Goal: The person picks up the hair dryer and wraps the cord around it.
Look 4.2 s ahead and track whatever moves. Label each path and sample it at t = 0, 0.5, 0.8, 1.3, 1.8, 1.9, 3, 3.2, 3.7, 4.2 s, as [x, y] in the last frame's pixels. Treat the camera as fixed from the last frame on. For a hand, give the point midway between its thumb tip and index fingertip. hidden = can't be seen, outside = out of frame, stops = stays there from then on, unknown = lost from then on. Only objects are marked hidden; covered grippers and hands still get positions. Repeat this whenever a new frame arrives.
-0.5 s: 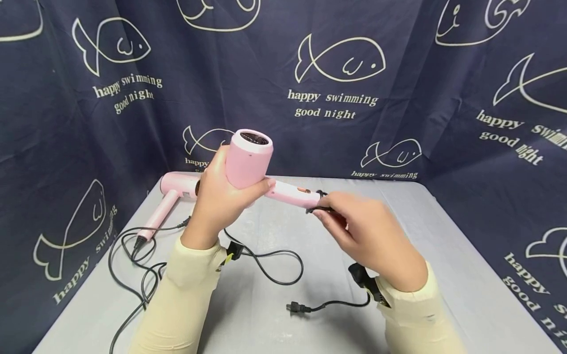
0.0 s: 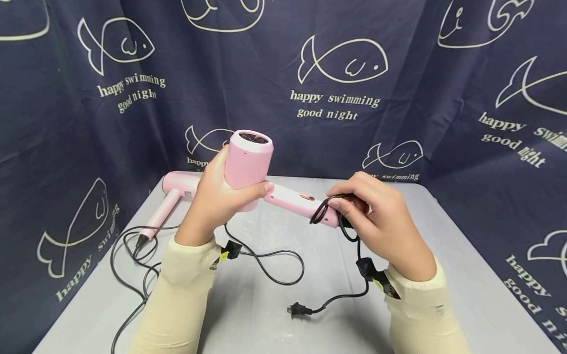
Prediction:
pink hair dryer: [259, 179] [257, 180] [255, 176] [243, 166] [235, 160] [235, 160] [258, 180] [258, 181] [256, 181] [245, 171]
left hand: [265, 171] [264, 170] [262, 166] [251, 154] [241, 150] [241, 150] [264, 176] [265, 176] [264, 174] [252, 161]
right hand: [335, 203] [335, 203] [326, 202] [303, 221] [299, 237] [299, 237] [335, 209] [335, 205] [326, 207] [306, 216]

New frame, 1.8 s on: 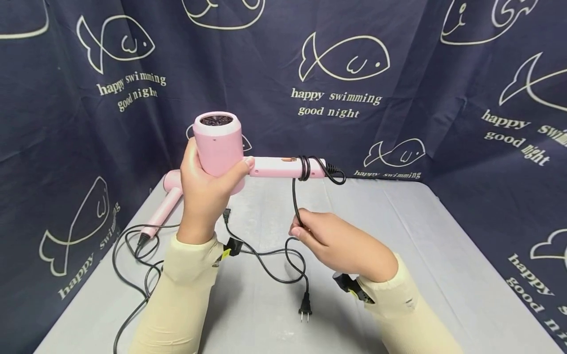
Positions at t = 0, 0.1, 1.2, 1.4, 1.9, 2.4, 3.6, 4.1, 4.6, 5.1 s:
pink hair dryer: [236, 159] [236, 159] [259, 179] [259, 180] [257, 180] [245, 170] [248, 164] [256, 171] [259, 183] [256, 185]
left hand: [242, 148] [242, 149] [265, 174] [266, 175] [265, 173] [252, 159] [248, 153] [260, 165] [267, 176] [264, 178]
right hand: [300, 236] [300, 236] [336, 208] [337, 204] [328, 206] [307, 215] [314, 231] [333, 208] [341, 201] [330, 202]

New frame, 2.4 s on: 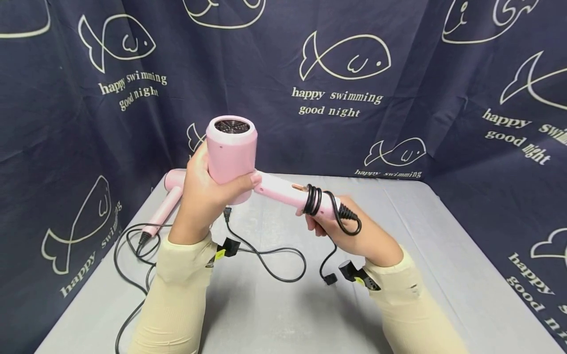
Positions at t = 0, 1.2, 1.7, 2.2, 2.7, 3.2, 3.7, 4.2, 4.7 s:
pink hair dryer: [246, 169] [249, 163] [257, 170] [261, 182] [257, 184] [247, 176] [247, 168] [249, 163] [254, 166]
left hand: [253, 159] [250, 152] [261, 164] [268, 175] [265, 177] [252, 166] [254, 155] stops
right hand: [308, 214] [315, 229] [334, 207] [341, 200] [331, 201] [313, 221] [293, 214] [298, 227] [313, 215]

